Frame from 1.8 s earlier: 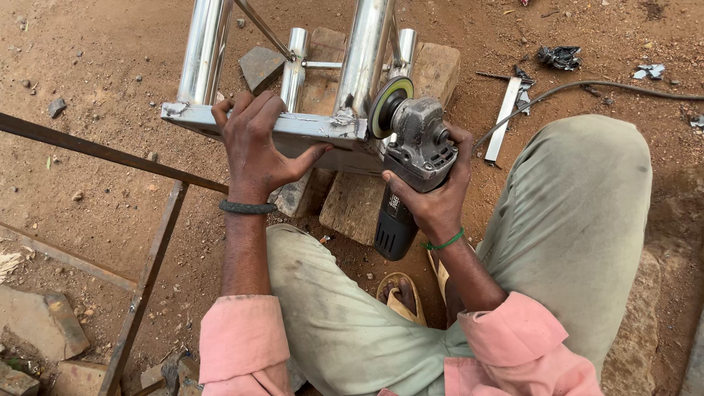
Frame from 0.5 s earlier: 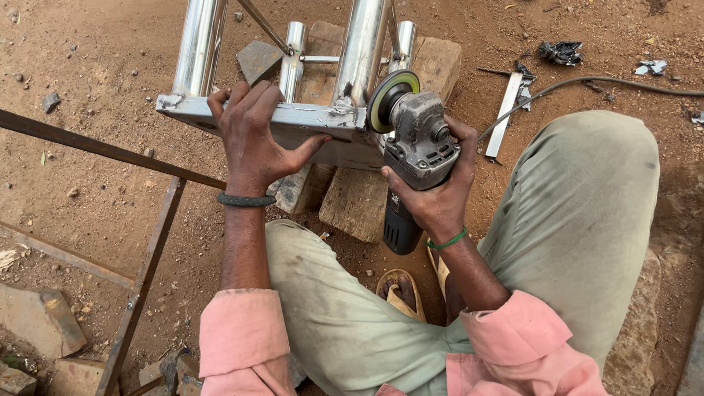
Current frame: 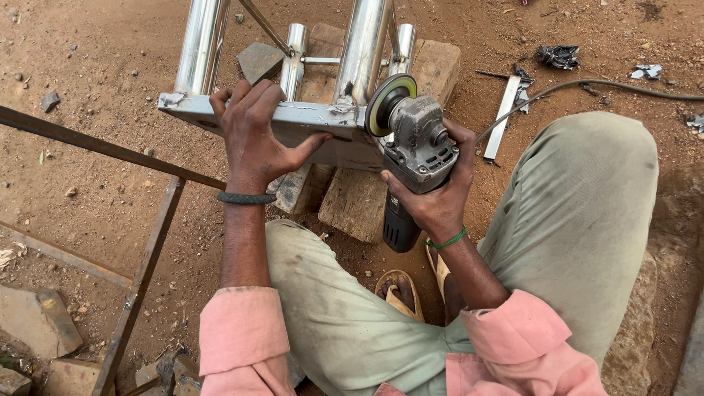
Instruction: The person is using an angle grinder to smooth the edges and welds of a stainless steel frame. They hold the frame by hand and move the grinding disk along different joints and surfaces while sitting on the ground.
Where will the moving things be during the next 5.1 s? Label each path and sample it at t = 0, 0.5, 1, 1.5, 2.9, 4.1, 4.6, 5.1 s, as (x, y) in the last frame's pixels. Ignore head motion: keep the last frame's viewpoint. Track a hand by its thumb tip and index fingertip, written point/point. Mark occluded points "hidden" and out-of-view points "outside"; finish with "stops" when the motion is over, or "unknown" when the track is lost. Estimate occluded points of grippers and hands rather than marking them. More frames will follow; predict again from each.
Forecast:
black and grey angle grinder: (417, 160) (416, 147) (430, 140) (425, 132) (433, 155) (437, 159) (439, 157) (421, 190)
stainless steel frame with tube legs: (300, 88) (290, 90) (283, 98) (288, 107) (305, 85) (309, 86) (305, 85) (287, 96)
right hand: (387, 173)/(441, 124) (384, 166)/(433, 100) (400, 161)/(437, 97) (399, 156)/(425, 83) (402, 173)/(443, 110) (407, 180)/(445, 116) (405, 179)/(447, 113) (399, 198)/(431, 145)

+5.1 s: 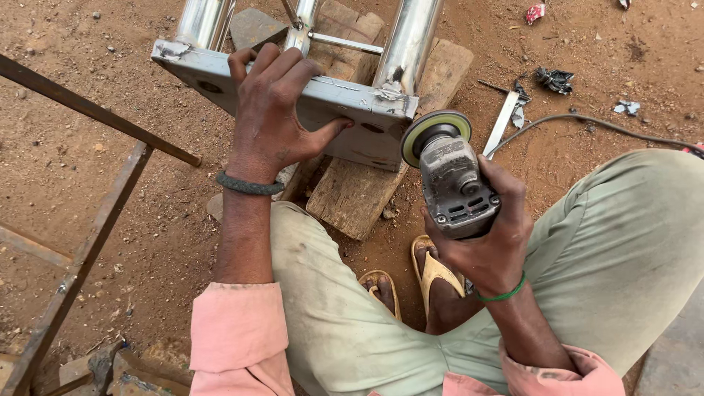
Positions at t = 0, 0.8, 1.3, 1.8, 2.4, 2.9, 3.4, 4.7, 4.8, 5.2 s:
black and grey angle grinder: (459, 209) (443, 209) (449, 204) (448, 201) (465, 202) (475, 182) (462, 181) (461, 198) (461, 199) (467, 198)
stainless steel frame with tube legs: (319, 72) (323, 83) (321, 81) (323, 77) (324, 80) (327, 79) (317, 74) (323, 60) stops
right hand: (428, 212)/(484, 163) (415, 213)/(460, 168) (415, 210)/(468, 164) (414, 211)/(465, 163) (431, 219)/(489, 159) (438, 197)/(501, 149) (425, 191)/(495, 148) (433, 218)/(477, 159) (433, 218)/(479, 159) (438, 216)/(484, 160)

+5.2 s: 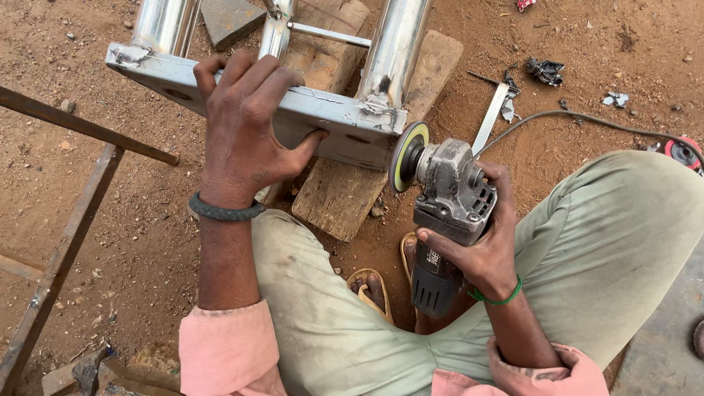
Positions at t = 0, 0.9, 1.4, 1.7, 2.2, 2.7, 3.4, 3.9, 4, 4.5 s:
black and grey angle grinder: (449, 213) (446, 213) (449, 212) (444, 222) (433, 225) (438, 225) (444, 226) (462, 220) (456, 226) (437, 235)
stainless steel frame with tube legs: (295, 68) (286, 71) (284, 72) (278, 87) (278, 97) (275, 91) (285, 77) (315, 78) (323, 78) (323, 78)
left hand: (319, 137)/(298, 92) (311, 137)/(292, 93) (313, 138)/(294, 92) (316, 141)/(294, 96) (307, 141)/(287, 95) (308, 151)/(286, 102) (312, 151)/(291, 103) (288, 113)/(277, 128) (278, 99)/(271, 121) (260, 95)/(268, 126)
right hand: (420, 233)/(466, 173) (424, 237)/(453, 172) (420, 240)/(457, 173) (408, 241)/(464, 177) (399, 239)/(456, 188) (404, 238)/(455, 182) (405, 250)/(461, 181) (430, 237)/(479, 184) (421, 243)/(475, 184) (404, 254)/(458, 190)

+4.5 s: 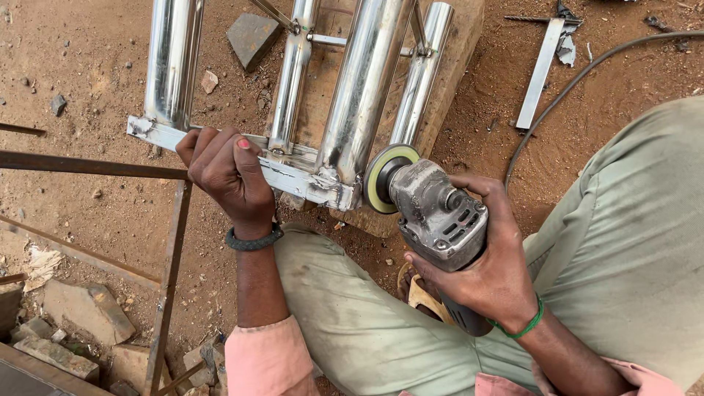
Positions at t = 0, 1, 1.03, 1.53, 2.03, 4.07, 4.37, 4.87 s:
black and grey angle grinder: (443, 231) (444, 232) (444, 233) (449, 229) (472, 227) hidden (214, 146) (218, 148)
stainless steel frame with tube legs: (290, 105) (295, 104) (294, 103) (291, 103) (261, 112) (296, 150) (292, 151) (307, 155)
left hand: (239, 137)/(259, 159) (260, 155)/(259, 168) (259, 156)/(260, 168) (258, 160)/(263, 173) (294, 241)/(217, 225) (358, 258)/(321, 222) (296, 194)/(314, 168) (248, 171)/(270, 116)
right hand: (413, 255)/(457, 179) (416, 265)/(447, 187) (417, 266)/(447, 187) (422, 263)/(449, 185) (435, 251)/(485, 180) unknown

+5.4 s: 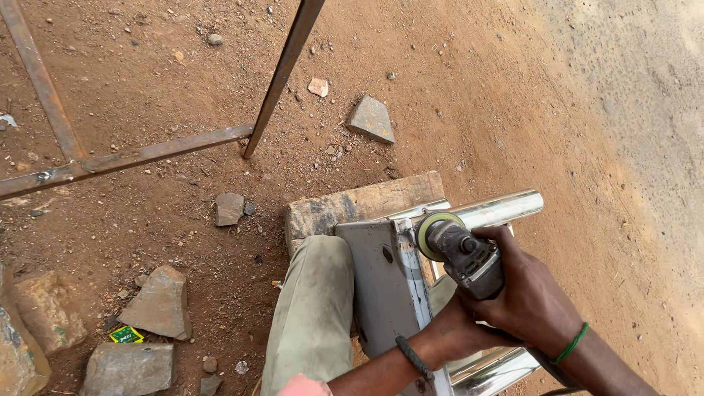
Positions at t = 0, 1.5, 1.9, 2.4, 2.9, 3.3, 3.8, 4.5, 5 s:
black and grey angle grinder: (476, 267) (480, 240) (484, 254) (482, 249) (485, 249) (481, 240) (477, 227) (468, 242) (473, 253)
stainless steel frame with tube legs: (442, 295) (441, 292) (444, 293) (443, 293) (444, 291) (439, 291) (438, 289) (438, 278) (441, 284)
left hand: (522, 341)/(512, 278) (533, 311)/(536, 289) (527, 322)/(530, 295) (525, 313)/(522, 284) (526, 317)/(525, 286) (527, 309)/(526, 277) (520, 291)/(526, 265) (517, 314)/(517, 283) (518, 318)/(528, 287)
right hand: (458, 287)/(476, 225) (461, 272)/(476, 210) (466, 279)/(481, 218) (465, 278)/(476, 217) (468, 275)/(481, 217) (462, 269)/(474, 209) (458, 260)/(469, 196) (459, 274)/(468, 209) (466, 282)/(477, 217)

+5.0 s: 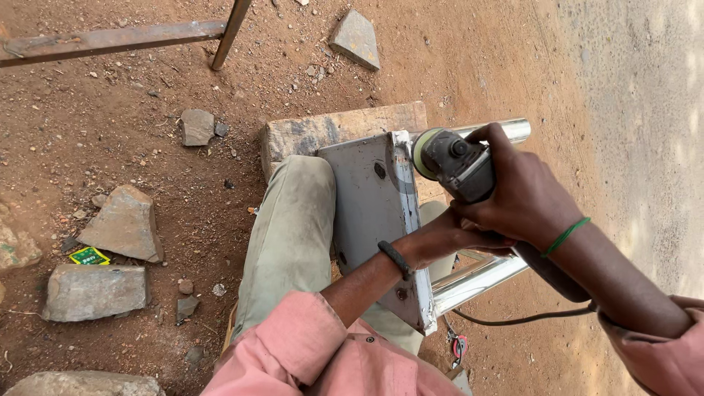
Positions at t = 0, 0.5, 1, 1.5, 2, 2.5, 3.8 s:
black and grey angle grinder: (468, 176) (461, 191) (470, 175) (475, 171) (477, 170) (476, 167) (468, 166)
left hand: (501, 244)/(513, 216) (492, 256)/(505, 225) (494, 252)/(501, 224) (497, 239)/(497, 223) (497, 238)/(498, 220) (499, 239)/(501, 218) (496, 238)/(504, 217)
right hand: (457, 206)/(476, 139) (450, 218)/(469, 154) (450, 202)/(482, 143) (449, 193)/(484, 134) (450, 194)/(482, 133) (451, 196)/(481, 132) (455, 202)/(475, 132)

